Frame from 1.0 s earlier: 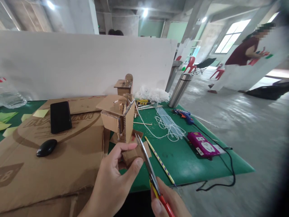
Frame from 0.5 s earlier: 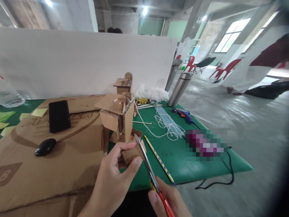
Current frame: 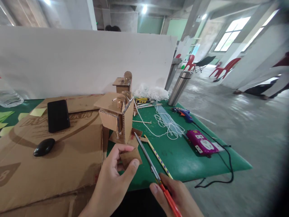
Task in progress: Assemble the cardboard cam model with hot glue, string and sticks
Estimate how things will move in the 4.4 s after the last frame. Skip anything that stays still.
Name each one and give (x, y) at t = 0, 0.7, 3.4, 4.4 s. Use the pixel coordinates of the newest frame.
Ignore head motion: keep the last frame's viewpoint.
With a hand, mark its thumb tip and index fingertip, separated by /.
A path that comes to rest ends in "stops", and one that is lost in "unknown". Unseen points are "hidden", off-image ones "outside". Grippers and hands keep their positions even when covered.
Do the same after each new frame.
red and yellow scissors: (158, 178) (181, 148) (171, 139) (171, 139)
small cardboard rectangle: (131, 157) (132, 166) hidden (133, 148)
left hand: (135, 157)/(132, 151) (125, 172)/(124, 178) unknown
right hand: (149, 185)/(157, 198) (176, 150)/(183, 150) (146, 83)/(147, 88) (140, 149)/(139, 152)

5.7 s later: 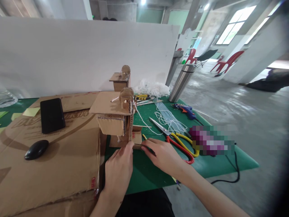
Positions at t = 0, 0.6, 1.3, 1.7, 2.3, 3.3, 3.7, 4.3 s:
blue hot glue gun: (186, 110) (186, 110) (184, 108) (185, 107) (199, 104) (195, 145) (179, 145) hidden
small cardboard rectangle: (137, 147) (138, 146) (138, 147) (137, 147) (137, 147) (137, 154) (134, 163) (134, 163)
left hand: (127, 151)/(132, 146) (123, 152)/(134, 140) (122, 151)/(133, 141) (122, 152)/(133, 141) (123, 151)/(133, 141) (126, 157)/(132, 152) (128, 163)/(133, 158) (127, 165)/(133, 156)
right hand: (144, 147)/(141, 148) (143, 147)/(140, 149) (181, 111)/(184, 110) (184, 111)/(187, 111) (195, 113)/(204, 110) (189, 147)/(185, 142) (172, 146)/(177, 148) unknown

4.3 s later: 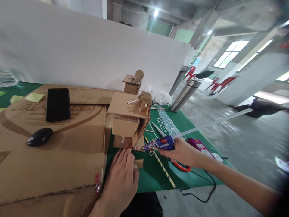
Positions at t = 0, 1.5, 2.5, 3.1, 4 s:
blue hot glue gun: hidden (154, 143) (157, 143) (159, 143) (163, 144)

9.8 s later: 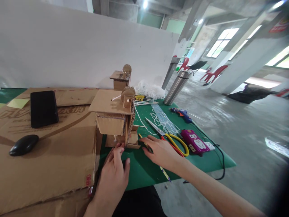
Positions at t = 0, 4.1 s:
left hand: (126, 157)/(126, 151) (140, 182)/(137, 161)
right hand: (145, 147)/(139, 142) (160, 151)/(161, 159)

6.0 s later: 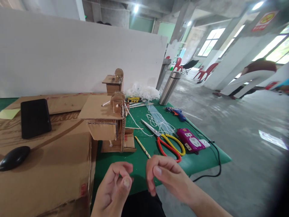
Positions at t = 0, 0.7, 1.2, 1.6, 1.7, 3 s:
right hand: (153, 167)/(151, 181) (138, 211)/outside (165, 179)/(157, 188) (212, 197)/(203, 216) (208, 176)/(186, 195) (144, 178)/(143, 192)

